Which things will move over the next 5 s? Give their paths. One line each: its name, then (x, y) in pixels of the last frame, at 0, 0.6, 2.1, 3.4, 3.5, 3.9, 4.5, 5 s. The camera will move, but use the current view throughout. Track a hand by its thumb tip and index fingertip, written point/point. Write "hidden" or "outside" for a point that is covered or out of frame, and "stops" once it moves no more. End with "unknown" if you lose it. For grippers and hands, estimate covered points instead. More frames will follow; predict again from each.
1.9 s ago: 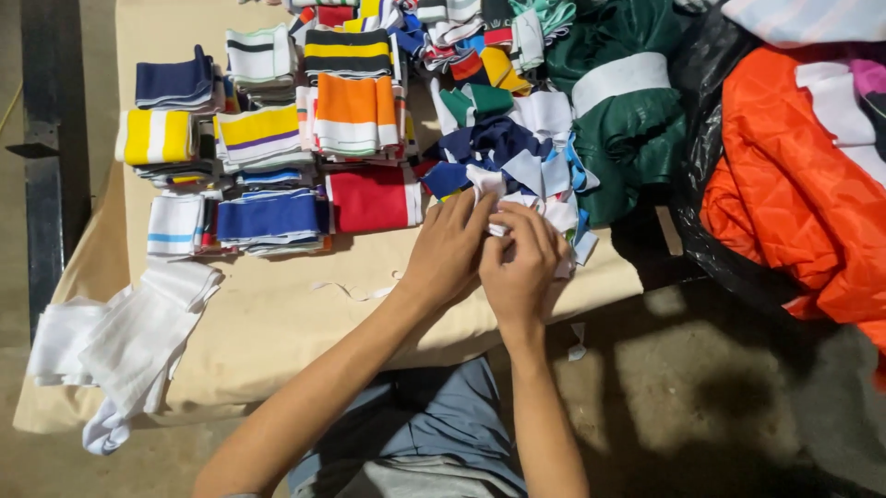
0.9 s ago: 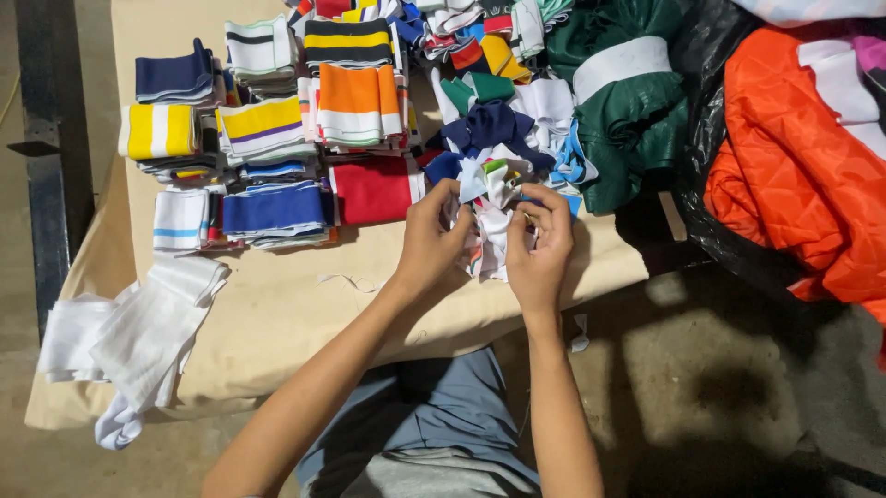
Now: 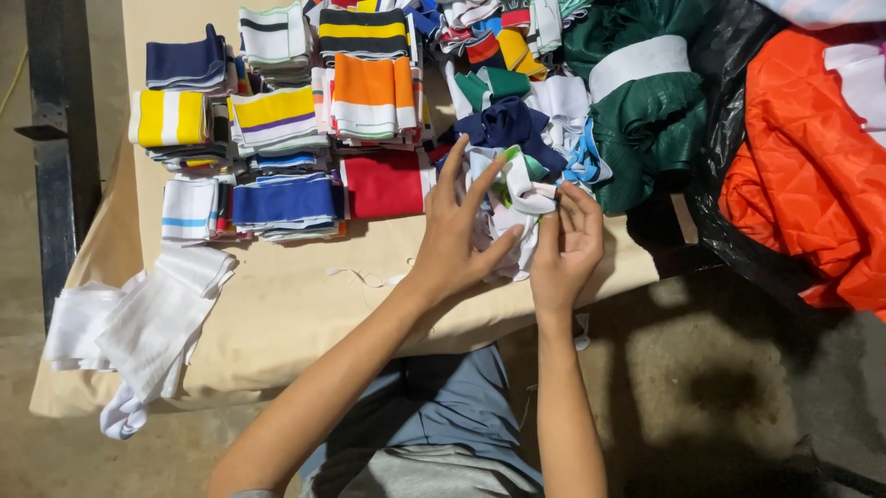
navy and red-orange striped knit collar band: (485, 51) (485, 51) (485, 51) (379, 251) (368, 262) (373, 256) (378, 253) (375, 261)
left hand: (520, 225)/(502, 154) (488, 201)/(496, 197) (492, 113)/(490, 79) (357, 238)/(349, 226) (351, 244)/(336, 226) (377, 268)/(371, 247) (356, 247)/(375, 224) (350, 249)/(381, 234)
right hand: (550, 208)/(567, 188) (541, 212)/(554, 194) (506, 84)/(518, 64) (367, 255)/(385, 265) (355, 271)/(372, 271) (393, 249)/(375, 228) (390, 253)/(372, 221) (373, 256)/(381, 251)

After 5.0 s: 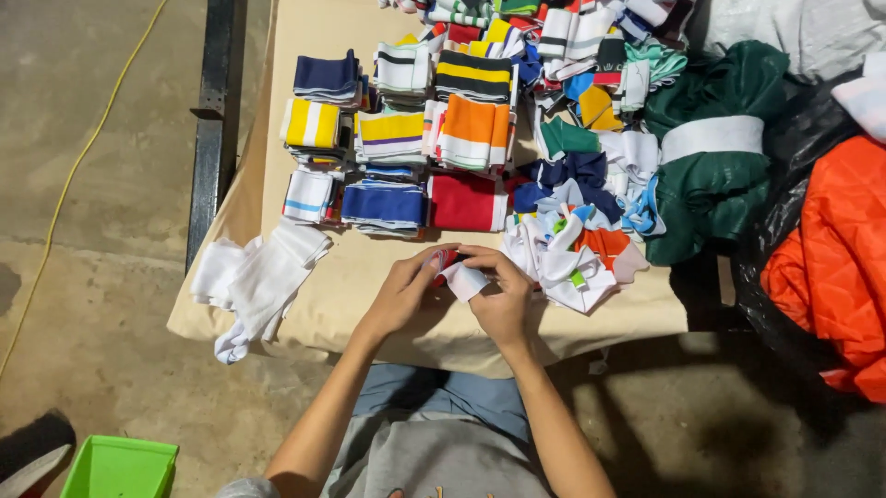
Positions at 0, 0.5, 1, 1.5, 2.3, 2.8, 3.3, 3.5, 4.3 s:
navy and red-orange striped knit collar band: (457, 273) (453, 279) (451, 285) (460, 295) (467, 292) (469, 281) (457, 283) (470, 281) (460, 283)
left hand: (438, 258)/(461, 249) (437, 283)/(445, 239) (432, 250)/(447, 232) (452, 285)/(456, 298) (457, 287)/(467, 267) (429, 259)/(450, 292) (431, 261)/(456, 302) (452, 267)/(448, 294) (453, 264)/(445, 272)
right hand: (454, 267)/(462, 265) (480, 292)/(491, 288) (486, 275)/(481, 268) (468, 295)/(462, 285) (475, 270)/(475, 270) (494, 260)/(500, 253) (447, 292)/(452, 262) (487, 263)/(481, 271) (465, 279)/(471, 292)

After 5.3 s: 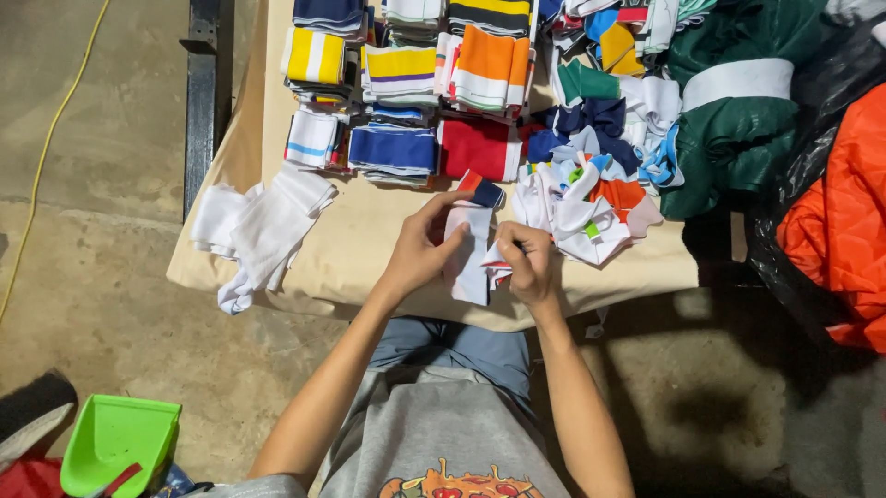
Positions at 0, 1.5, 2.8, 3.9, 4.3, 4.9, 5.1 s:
left hand: (469, 230)/(475, 195) (471, 234)/(453, 182) (454, 215)/(458, 195) (462, 229)/(470, 212) (459, 223)/(469, 202) stops
right hand: (496, 238)/(509, 261) (457, 274)/(470, 275) (494, 229)/(484, 217) (480, 224)/(490, 205) (484, 221)/(484, 221) (479, 214)/(474, 244) (479, 216)/(473, 248)

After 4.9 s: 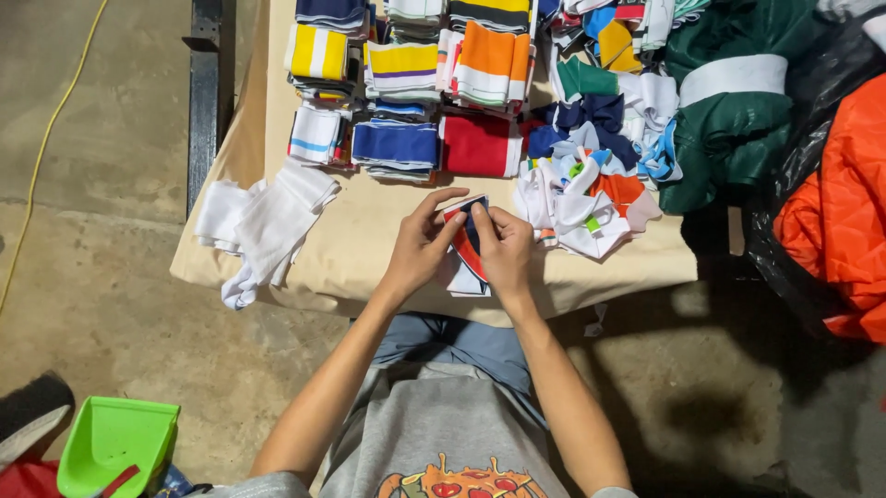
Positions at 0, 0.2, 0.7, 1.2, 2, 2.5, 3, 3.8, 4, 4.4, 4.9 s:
navy and red-orange striped knit collar band: (468, 242) (466, 243) (443, 217) (430, 210) (459, 217) (475, 231) (462, 233) (463, 226) (461, 227) (436, 223) (455, 215)
left hand: (460, 217)/(464, 190) (460, 213)/(468, 193) (396, 171)/(402, 149) (295, 161)/(298, 146) (311, 191)/(301, 178) (461, 229)/(458, 202) (473, 246)/(481, 220) (456, 237)/(454, 210) (444, 220)/(440, 193) (379, 180)/(372, 163) (402, 209)/(388, 195)
right hand: (479, 207)/(475, 237) (479, 209)/(474, 241) (467, 257)/(482, 272) (546, 237)/(556, 264) (596, 220)/(608, 210) (498, 230)/(510, 205) (496, 240)/(501, 215) (472, 240)/(475, 215) (468, 239)/(474, 236) (461, 258)/(471, 264) (494, 216)/(498, 210)

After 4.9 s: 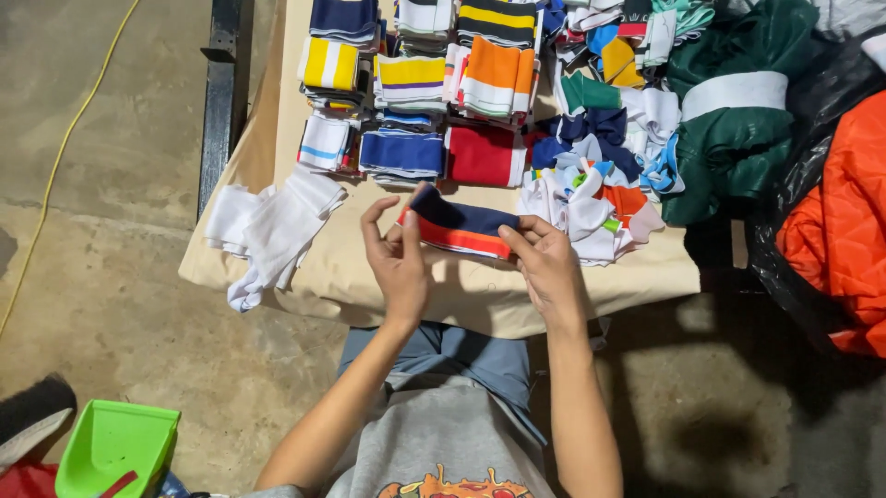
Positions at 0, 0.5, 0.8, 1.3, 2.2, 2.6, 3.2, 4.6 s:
navy and red-orange striped knit collar band: (458, 227) (479, 230) (477, 231) (482, 232) (478, 223) (486, 225) (480, 230) (406, 154)
left hand: (406, 220)/(393, 206) (483, 235)/(478, 213) (481, 238)/(479, 211) (471, 240)/(455, 188) (474, 223)/(465, 204) (466, 231)/(469, 221) (472, 231)/(474, 218) (367, 145)/(357, 141)
right hand: (496, 228)/(500, 223) (476, 223)/(480, 216) (487, 220)/(481, 220) (495, 232)/(496, 224) (507, 222)/(512, 202) (499, 224)/(501, 211) (494, 229)/(492, 215) (433, 155)/(449, 140)

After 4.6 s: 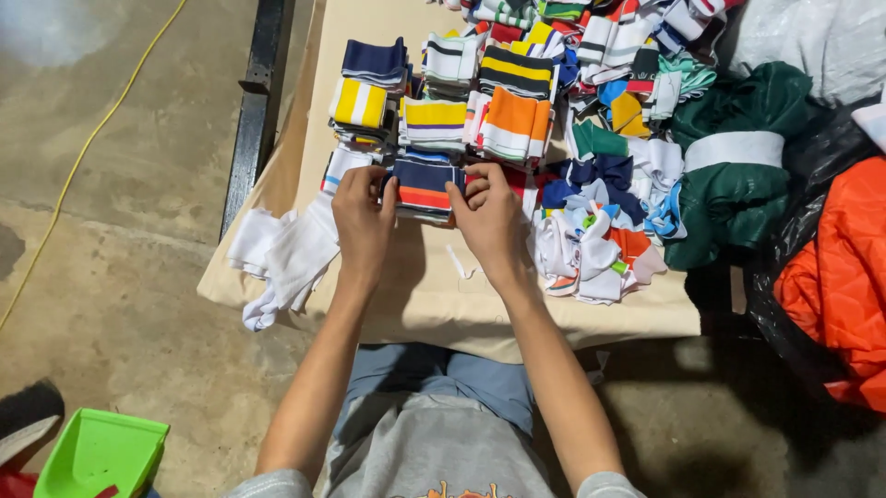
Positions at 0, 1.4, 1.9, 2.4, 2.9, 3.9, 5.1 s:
bunch of mostly white fabric scraps: (592, 250) (598, 248) (596, 251) (607, 250) (616, 244) (609, 252) (609, 252)
yellow, green and white striped knit collar band: hidden (558, 221) (558, 221) (558, 221) (558, 221) (484, 246) (472, 238)
left hand: (390, 176)/(381, 172) (508, 273)/(503, 264) (521, 273)/(523, 257) (552, 281)/(551, 270) (563, 296)/(541, 298) (482, 241)/(474, 237) (445, 202)/(460, 204)
right hand: (452, 190)/(468, 175) (547, 240)/(595, 211) (601, 238)/(629, 220) (607, 244)/(613, 221) (536, 244)/(567, 221) (493, 263)/(498, 236) (486, 274)/(491, 271)

